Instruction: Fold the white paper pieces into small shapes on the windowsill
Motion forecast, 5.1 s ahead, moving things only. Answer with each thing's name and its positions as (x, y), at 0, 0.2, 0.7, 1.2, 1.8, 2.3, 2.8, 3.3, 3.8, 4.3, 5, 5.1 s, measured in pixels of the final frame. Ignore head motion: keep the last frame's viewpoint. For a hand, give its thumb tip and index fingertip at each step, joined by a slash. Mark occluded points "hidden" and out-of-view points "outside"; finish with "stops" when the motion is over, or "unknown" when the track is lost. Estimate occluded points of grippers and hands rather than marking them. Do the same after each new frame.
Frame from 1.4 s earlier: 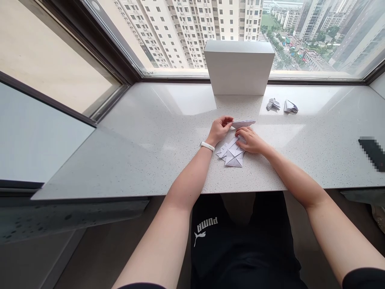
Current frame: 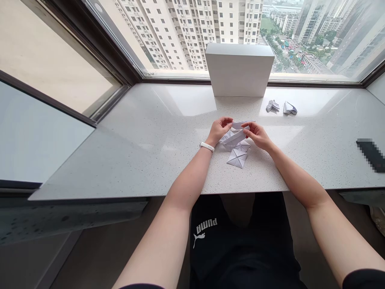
long folded white paper boats: (242, 125) (242, 124) (243, 124) (246, 124) (242, 126) (243, 126) (243, 126) (244, 126) (263, 118) (272, 120) stops
right hand: (242, 130)/(241, 128) (241, 129)/(240, 127) (254, 118)/(256, 119) (258, 117)/(260, 119) (252, 123)/(254, 124) (252, 122)/(254, 124) (252, 125)/(253, 125) (253, 124)/(255, 123) (271, 116)/(275, 114) (281, 119)/(286, 111) (280, 118)/(283, 112) (280, 117)/(283, 112)

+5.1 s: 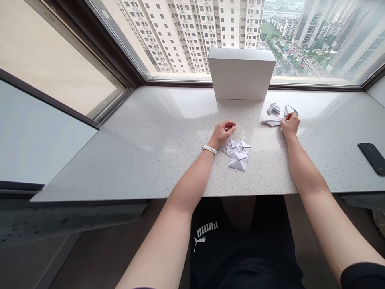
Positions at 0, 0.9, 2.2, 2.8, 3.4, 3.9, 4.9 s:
square folded white paper: (232, 148) (232, 148) (232, 148) (232, 148) (236, 141) (251, 131) (247, 130)
square folded white paper: (245, 149) (245, 149) (245, 149) (245, 149) (245, 149) (245, 149) (239, 139)
left hand: (236, 128)/(236, 127) (236, 128)/(236, 126) (236, 128)/(236, 126) (236, 127)/(236, 126) (234, 125)/(236, 126) (242, 143)/(242, 141) (241, 130)/(236, 131)
right hand: (282, 120)/(284, 115) (272, 128)/(268, 116) (277, 127)/(271, 115) (262, 128)/(256, 122) (232, 140)/(237, 137) (251, 127)/(256, 127) (249, 127)/(254, 128)

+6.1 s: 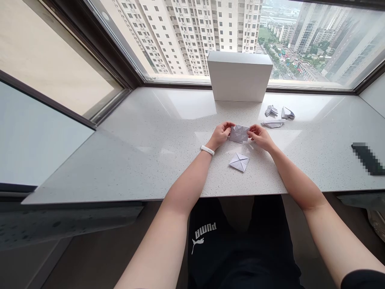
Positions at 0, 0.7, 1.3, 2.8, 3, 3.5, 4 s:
square folded white paper: (239, 162) (239, 162) (239, 162) (241, 159) (241, 151) (242, 135) (241, 136)
right hand: (244, 132)/(248, 132) (243, 135)/(246, 135) (239, 152)/(244, 147) (241, 162)/(240, 149) (238, 149)/(241, 145) (240, 132)/(246, 133) (240, 132)/(247, 132)

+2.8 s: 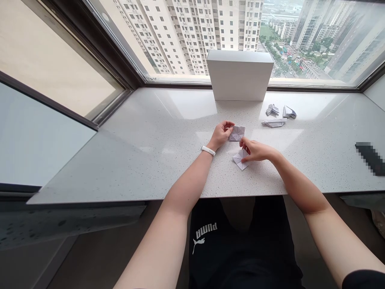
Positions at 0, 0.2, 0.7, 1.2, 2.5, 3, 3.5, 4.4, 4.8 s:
square folded white paper: (242, 159) (242, 151) (242, 135) (242, 135) (241, 136) (242, 135) (243, 136) (242, 134) (242, 132)
left hand: (234, 128)/(234, 126) (234, 128)/(234, 126) (238, 129)/(236, 127) (238, 130)/(237, 128) (237, 131)/(237, 128) (238, 131)/(237, 128) (242, 130)/(238, 129) (239, 129)/(235, 127) (239, 128)/(234, 127)
right hand: (241, 162)/(240, 149) (239, 149)/(242, 145) (241, 131)/(247, 133) (240, 132)/(248, 131) (242, 131)/(247, 131) (243, 129)/(248, 130) stops

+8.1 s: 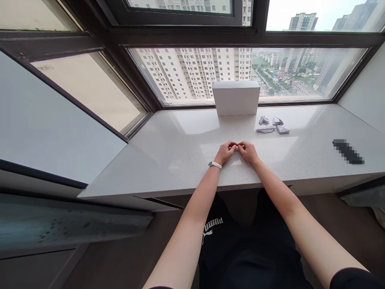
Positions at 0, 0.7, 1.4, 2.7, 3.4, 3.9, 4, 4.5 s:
long folded white paper boats: (265, 130) (265, 130) (265, 130) (242, 149) (241, 142) (238, 140) stops
small bunch of folded white paper figures: (263, 120) (263, 120) (263, 120) (239, 139) hidden hidden hidden hidden
triangular folded white paper bunch: (277, 121) (277, 121) (277, 121) (246, 141) hidden hidden hidden hidden
left hand: (238, 145)/(238, 147) (236, 146)/(237, 147) (236, 146)/(237, 147) (244, 148)/(240, 135) (241, 148)/(237, 141) (241, 146)/(235, 133) (240, 146)/(236, 135) (238, 145)/(233, 136)
right hand: (238, 146)/(235, 148) (241, 143)/(239, 145) (244, 140)/(242, 142) (240, 142)/(237, 132) (254, 138)/(252, 134) (245, 152)/(244, 138) (244, 150)/(243, 138) (239, 148)/(240, 135)

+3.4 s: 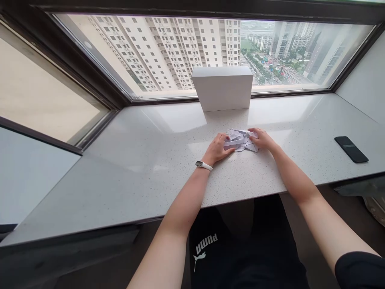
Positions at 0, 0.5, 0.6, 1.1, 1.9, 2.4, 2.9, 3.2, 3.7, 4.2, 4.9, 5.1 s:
long folded white paper boats: (233, 144) (230, 142) (230, 142) (228, 141) (227, 140) (228, 139) (228, 142) (231, 139) hidden hidden hidden hidden
left hand: (234, 149)/(230, 141) (234, 147)/(226, 132) (233, 147)/(227, 134) (230, 146)/(224, 135) (231, 143)/(223, 134) (231, 143)/(223, 135) (233, 147)/(228, 134) (234, 142)/(226, 132) (221, 128)/(218, 127) (235, 142)/(229, 130) (237, 149)/(231, 133) (236, 147)/(230, 132)
right hand: (248, 136)/(246, 131) (239, 154)/(237, 136) (238, 151)/(236, 137) (231, 150)/(232, 133) (234, 135)/(234, 128) (257, 129)/(255, 131) (232, 152)/(232, 135) (242, 143)/(237, 134) (236, 141)/(233, 138) (241, 137)/(240, 128) stops

